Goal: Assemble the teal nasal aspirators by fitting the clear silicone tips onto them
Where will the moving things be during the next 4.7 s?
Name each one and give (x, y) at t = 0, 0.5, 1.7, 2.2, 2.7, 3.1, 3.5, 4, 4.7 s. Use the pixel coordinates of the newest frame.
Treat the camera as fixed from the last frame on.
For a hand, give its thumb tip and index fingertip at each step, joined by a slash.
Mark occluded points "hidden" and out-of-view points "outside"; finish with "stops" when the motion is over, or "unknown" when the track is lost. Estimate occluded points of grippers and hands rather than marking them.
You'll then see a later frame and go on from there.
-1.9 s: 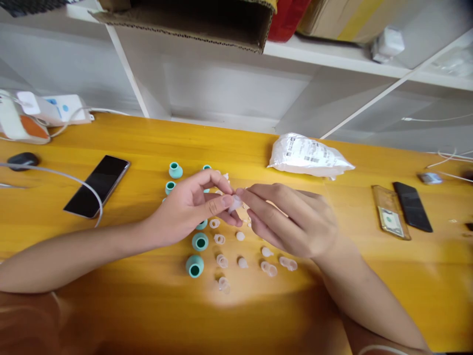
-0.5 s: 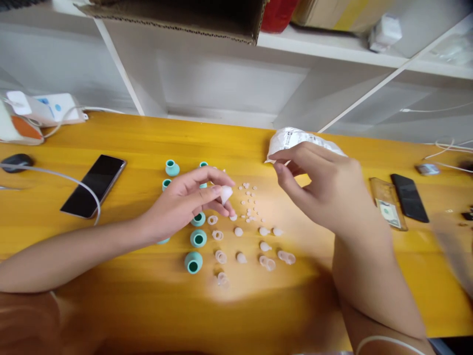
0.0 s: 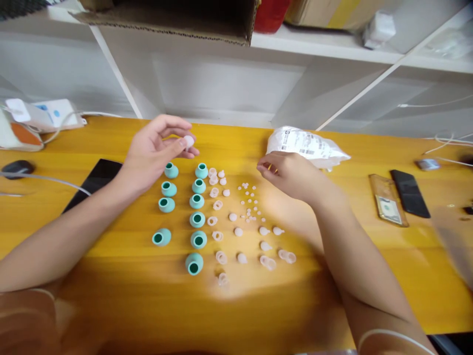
clear pointed silicone tip: (188, 142) (197, 162) hidden hidden (184, 167) stops
clear plastic aspirator chamber: (213, 173) (213, 173) (213, 173) (213, 173) (213, 173) (213, 173) (212, 172) (216, 168) (226, 184)
left hand: (196, 141)/(189, 132) (200, 164)/(197, 160) (188, 164)/(188, 160) (190, 157)/(193, 158) (195, 163)/(199, 164) (196, 163)/(200, 165) (201, 166)/(203, 168) (204, 170)/(206, 171) (231, 192)/(223, 179)
right hand: (263, 166)/(260, 172) (239, 178)/(232, 178) (226, 182)/(219, 182) (221, 181)/(218, 186) (217, 178)/(217, 172) (213, 175)/(209, 168) (213, 174)/(210, 169) (213, 172)/(212, 166) (225, 187)/(230, 180)

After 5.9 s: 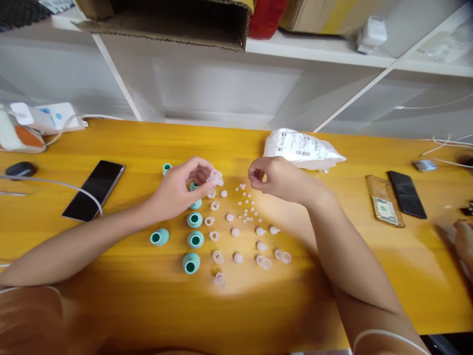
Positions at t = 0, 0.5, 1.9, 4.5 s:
clear plastic aspirator chamber: (214, 178) (215, 171) outside hidden
tiny translucent valve: hidden hidden (229, 151) (214, 172)
teal aspirator bulb: (160, 237) (160, 237) (116, 198) (87, 234)
left hand: (218, 185)/(213, 177) (223, 174)/(213, 168) outside/(11, 58) unknown
right hand: (257, 181)/(256, 185) (237, 185)/(235, 189) (225, 151)/(228, 156) (213, 174)/(217, 177)

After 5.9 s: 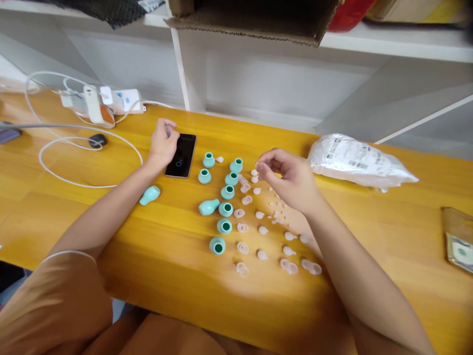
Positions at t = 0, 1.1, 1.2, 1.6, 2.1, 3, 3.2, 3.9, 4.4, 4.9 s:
tiny translucent valve: (257, 165) (253, 169) (253, 170) (261, 167) (264, 165) (265, 163) (265, 163) (267, 162) (267, 161) (263, 163)
black smartphone with silver edge: (180, 156) (180, 156) (180, 156) (187, 164) (160, 170) (112, 180) (100, 174) (95, 172) stops
teal aspirator bulb: (150, 195) (150, 195) (150, 195) (150, 195) (150, 195) (150, 195) (150, 195) (151, 231) (208, 184) (218, 179)
white charging cable: (126, 141) (126, 141) (126, 141) (126, 141) (126, 141) (135, 152) (126, 146) (119, 139) stops
right hand: (255, 167)/(259, 169) (247, 169)/(254, 172) (248, 169)/(255, 171) (254, 168)/(263, 170) (259, 164)/(265, 170) (259, 166)/(268, 171) (259, 165)/(269, 169) (263, 164)/(272, 168) (261, 166)/(268, 167) (258, 165)/(263, 168)

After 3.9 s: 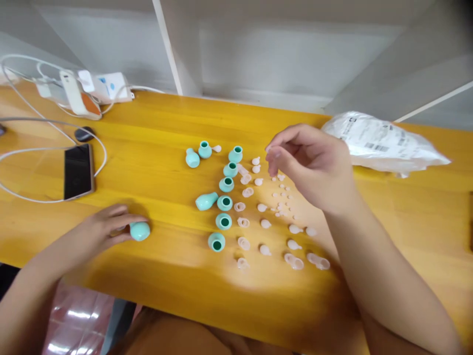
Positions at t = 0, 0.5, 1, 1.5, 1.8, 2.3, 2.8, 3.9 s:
clear plastic aspirator chamber: hidden hidden (206, 159) (242, 138) (239, 144) (241, 152) (243, 153) (244, 156)
tiny translucent valve: (268, 148) (267, 147) (263, 149) (263, 140) (256, 146) (250, 154) (249, 155) hidden
teal aspirator bulb: (140, 231) (202, 176) (210, 171) hidden hidden hidden hidden hidden
left hand: (132, 227)/(148, 223) (199, 182)/(200, 175) (206, 171)/(210, 156) (250, 135)/(246, 139) (245, 142)/(242, 142) (246, 153)/(243, 149) (249, 159)/(241, 151) (253, 168)/(240, 156)
right hand: (262, 150)/(273, 154) (261, 152)/(269, 154) (256, 152)/(263, 155) (264, 140)/(264, 147) (257, 146)/(254, 152) (253, 155)/(248, 158) (250, 158)/(251, 158) (248, 162)/(254, 160)

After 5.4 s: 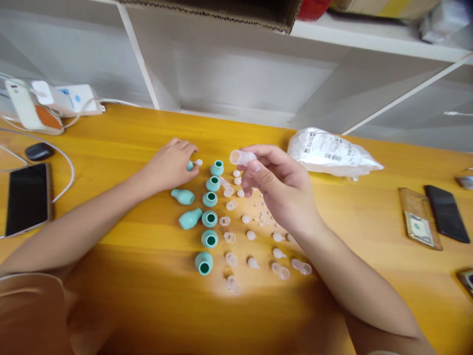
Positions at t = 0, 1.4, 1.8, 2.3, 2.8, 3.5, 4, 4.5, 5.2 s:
clear pointed silicone tip: (199, 162) (217, 170) (220, 171) (224, 172) (224, 174) (222, 176) (221, 178) (222, 181) (223, 183)
clear plastic aspirator chamber: (242, 158) (237, 166) (239, 169) (242, 171) (242, 173) (240, 177) (239, 178) (238, 181) (239, 183)
left hand: (197, 164)/(197, 157) (214, 174)/(213, 169) (217, 174)/(213, 173) (225, 176)/(216, 177) (225, 179)/(218, 181) (231, 183)/(218, 174) (225, 187)/(213, 184) (223, 186)/(211, 192) (225, 188)/(210, 196)
right hand: (246, 162)/(241, 157) (239, 172)/(234, 158) (243, 173)/(238, 161) (247, 174)/(242, 163) (249, 177)/(244, 163) (246, 180)/(239, 169) (242, 186)/(236, 167) (241, 188)/(233, 174) (239, 191)/(234, 176)

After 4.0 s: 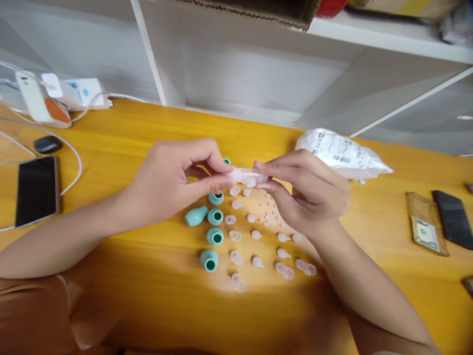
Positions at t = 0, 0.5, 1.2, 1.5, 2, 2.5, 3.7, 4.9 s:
clear pointed silicone tip: (234, 176) (235, 179) (236, 181) (236, 182) (237, 183) (231, 180) (217, 174) (211, 156)
clear plastic aspirator chamber: (253, 177) (251, 179) (253, 181) (253, 182) (254, 183) (253, 180) (233, 179) (229, 157)
left hand: (239, 185)/(226, 181) (236, 184)/(223, 189) (239, 186)/(223, 193) (236, 185)/(222, 193) (236, 187)/(222, 192) (243, 191)/(241, 177) (220, 181)/(224, 176) (218, 165)/(222, 160)
right hand: (254, 184)/(252, 165) (253, 187)/(248, 172) (251, 189)/(249, 174) (251, 190)/(250, 173) (252, 192)/(251, 173) (257, 185)/(247, 174) (275, 182)/(267, 182) (239, 176)/(226, 158)

